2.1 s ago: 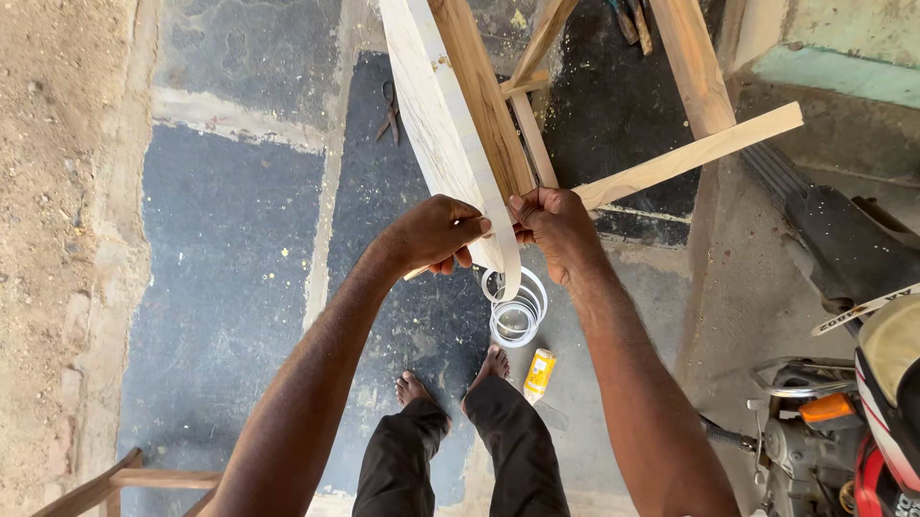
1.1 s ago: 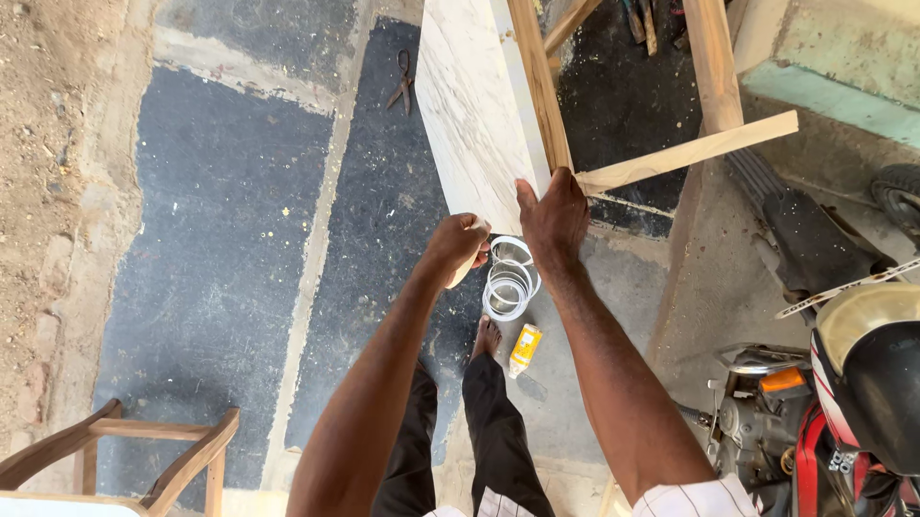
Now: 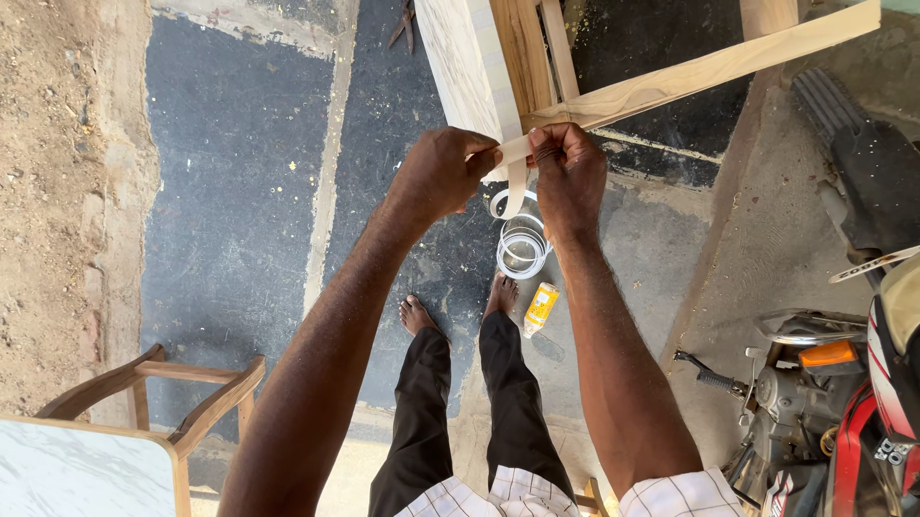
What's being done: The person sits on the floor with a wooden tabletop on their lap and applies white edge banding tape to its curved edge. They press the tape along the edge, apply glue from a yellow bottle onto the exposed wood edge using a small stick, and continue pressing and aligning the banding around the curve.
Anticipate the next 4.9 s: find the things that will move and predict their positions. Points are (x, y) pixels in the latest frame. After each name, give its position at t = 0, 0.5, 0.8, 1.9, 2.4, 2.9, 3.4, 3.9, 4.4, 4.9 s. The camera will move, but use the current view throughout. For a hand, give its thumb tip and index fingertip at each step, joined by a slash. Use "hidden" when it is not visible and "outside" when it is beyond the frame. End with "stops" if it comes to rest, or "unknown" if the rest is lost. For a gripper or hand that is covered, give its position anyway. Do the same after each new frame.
coiled white edge banding strip: (519, 240) (515, 217) (516, 220) (508, 225) (508, 225) (512, 215) (510, 217) (509, 189) (493, 232) (510, 233)
roll of masking tape: hidden hidden hidden (463, 249) (432, 189) (436, 150) (425, 122) (432, 139) (394, 290) (419, 334)
left hand: (499, 153)/(498, 153) (504, 154)/(493, 165) (504, 154)/(498, 163) (507, 269)/(492, 193) (503, 188)/(498, 173) (499, 166)/(496, 163) (489, 145)/(485, 142) (479, 159)/(480, 157) (403, 251)/(414, 265) (444, 338)/(415, 288)
right hand: (536, 128)/(532, 140) (520, 136)/(520, 145) (514, 153)/(521, 163) (505, 267)/(512, 251) (535, 163)/(532, 166) (522, 155)/(524, 152) (501, 153)/(509, 145) (492, 167)/(507, 158) (491, 142)/(521, 140) (494, 311)/(499, 308)

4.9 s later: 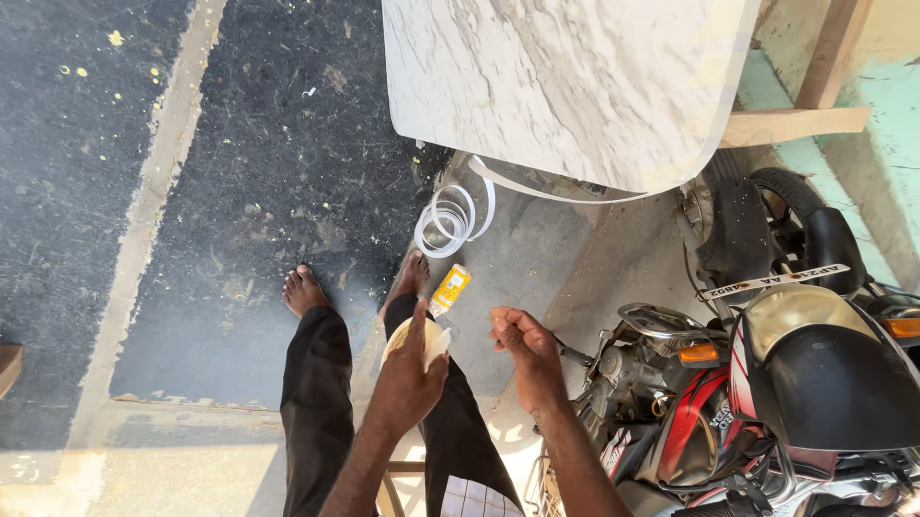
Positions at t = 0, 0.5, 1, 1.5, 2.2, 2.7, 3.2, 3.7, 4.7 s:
coiled white edge banding strip: (454, 220) (454, 220) (454, 220) (469, 219) (475, 232) (475, 223) (461, 222) (453, 247) (453, 247)
roll of masking tape: (417, 348) (462, 279) hidden hidden (367, 244) hidden hidden hidden (442, 347)
left hand: (443, 353)/(418, 291) (555, 332)/(562, 254) (632, 164)/(614, 159) (593, 148)/(569, 154) (471, 194)/(470, 219) (298, 360)/(311, 375) (254, 424)/(271, 435) (270, 382)/(269, 372) (287, 345)/(244, 293)
right hand: (502, 325)/(492, 317) (563, 312)/(572, 308) (661, 146)/(648, 153) (590, 154)/(593, 138) (596, 145)/(621, 140) (619, 177)/(627, 176) (626, 158)/(646, 173) (504, 356)/(514, 341) (460, 371)/(470, 379)

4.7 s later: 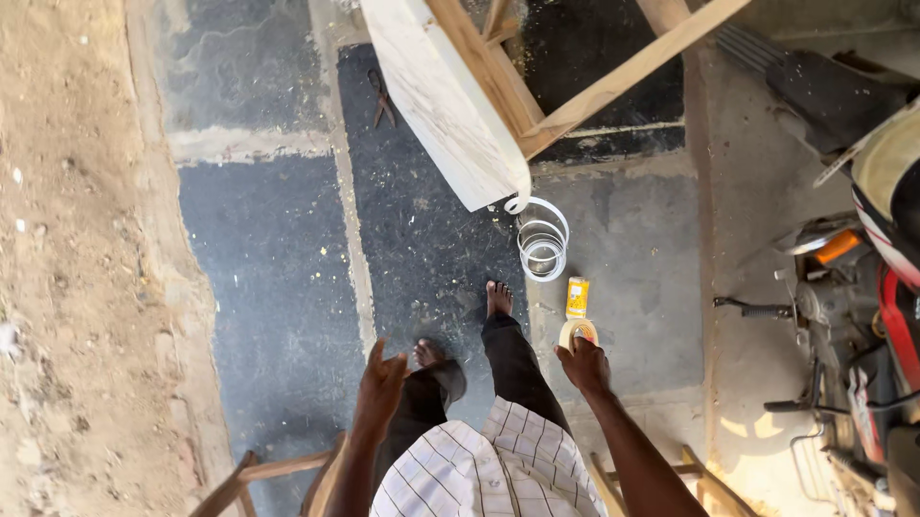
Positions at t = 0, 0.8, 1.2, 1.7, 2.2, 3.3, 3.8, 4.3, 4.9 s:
wooden table with white marble-pattern top: (489, 86) (489, 86) (489, 86) (489, 86) (489, 86) (475, 63) (431, 25) outside (433, 39)
roll of masking tape: (578, 336) (493, 376) stops
left hand: (403, 354)/(382, 337) (207, 261)/(206, 242) (152, 308)/(157, 302) (53, 146)/(73, 151) unknown
right hand: (548, 341)/(567, 345) (443, 390)/(445, 387) (406, 253)/(411, 256) (287, 334)/(288, 337) (315, 298)/(317, 303) (495, 286)/(487, 283) (514, 183)/(509, 198) (468, 130)/(483, 156) (521, 187)/(537, 212)

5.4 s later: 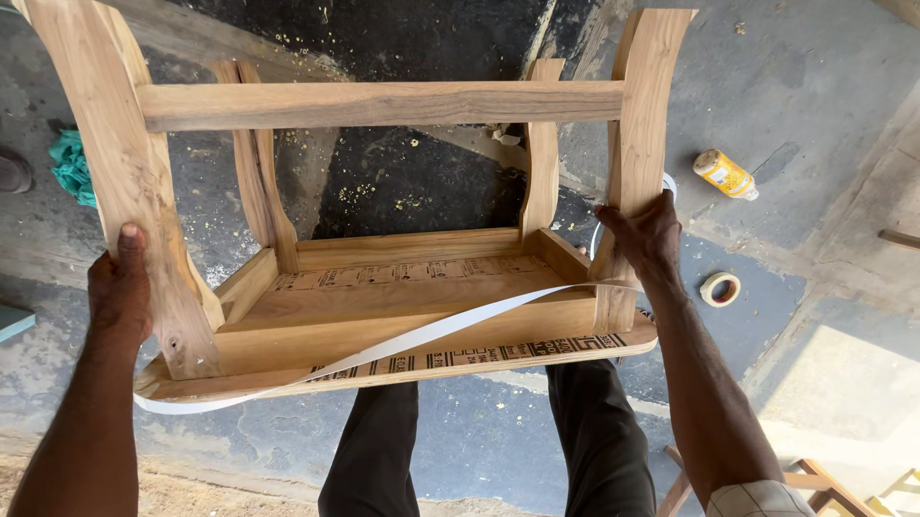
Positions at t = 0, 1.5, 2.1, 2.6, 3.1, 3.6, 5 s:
wooden table with white marble-pattern top: (395, 251) (406, 228) stops
coiled white edge banding strip: (467, 319) (586, 274) (626, 296) (573, 274) (567, 315) (543, 328) (638, 295)
left hand: (132, 221)/(148, 231) (506, 292)/(493, 280) (568, 369)/(512, 365) (548, 378)/(517, 365) (523, 455)/(500, 413) (518, 506)/(477, 464) (546, 340)/(555, 313)
right hand: (594, 209)/(641, 195) (759, 245)/(765, 257) (788, 279)/(819, 238) (696, 306)/(772, 218) (649, 206)/(648, 184) (619, 232)/(630, 200) (736, 262)/(739, 241)

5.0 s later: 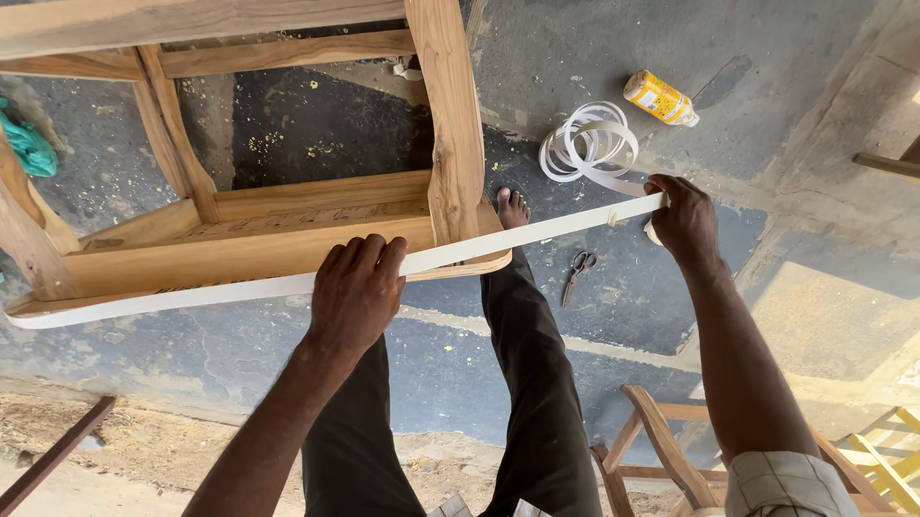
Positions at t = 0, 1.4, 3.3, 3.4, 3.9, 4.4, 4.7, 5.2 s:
coiled white edge banding strip: (532, 233) (266, 332) (105, 370) stops
yellow glue bottle: (660, 99) hidden (656, 111) (653, 115) (628, 237) (238, 425) (117, 403) (4, 389)
left hand: (401, 278)/(400, 251) (263, 235)/(245, 223) unknown
right hand: (641, 193)/(645, 169) (512, 163)/(519, 137) (648, 110)/(678, 62) (652, 105)/(679, 61) (618, 223)/(672, 186) (248, 389)/(268, 334) (224, 386)/(212, 352) (198, 404)/(131, 402)

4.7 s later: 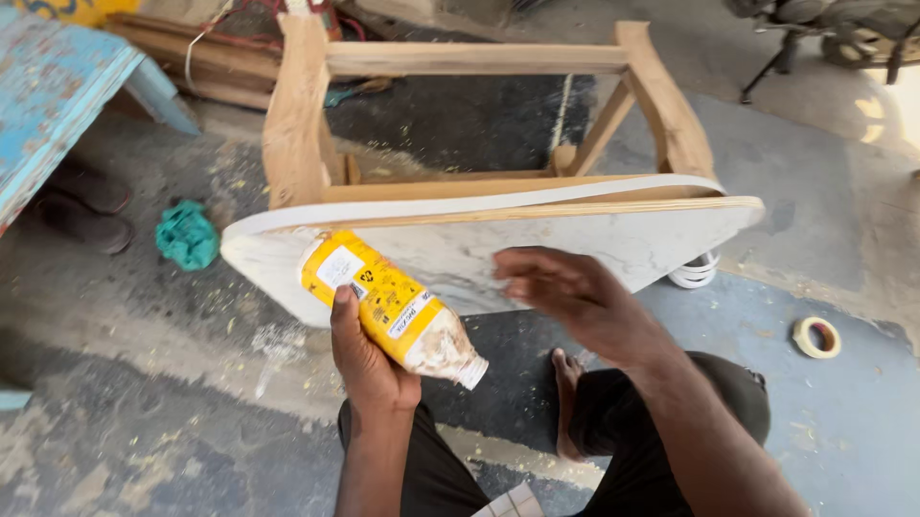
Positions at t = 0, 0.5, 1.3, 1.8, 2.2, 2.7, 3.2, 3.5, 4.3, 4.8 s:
yellow glue bottle: (388, 306) (254, 295) outside hidden hidden hidden hidden outside (118, 311) (189, 375)
left hand: (346, 297)/(358, 263) (169, 292)/(231, 251) outside unknown
right hand: (518, 291)/(496, 264) (432, 389)/(383, 334) (355, 375)/(301, 332) (302, 389)/(236, 352) (289, 390)/(218, 346) (221, 410)/(109, 364) (167, 416)/outside (185, 341)/(24, 275) (373, 275)/(343, 232) (318, 256)/(305, 190)

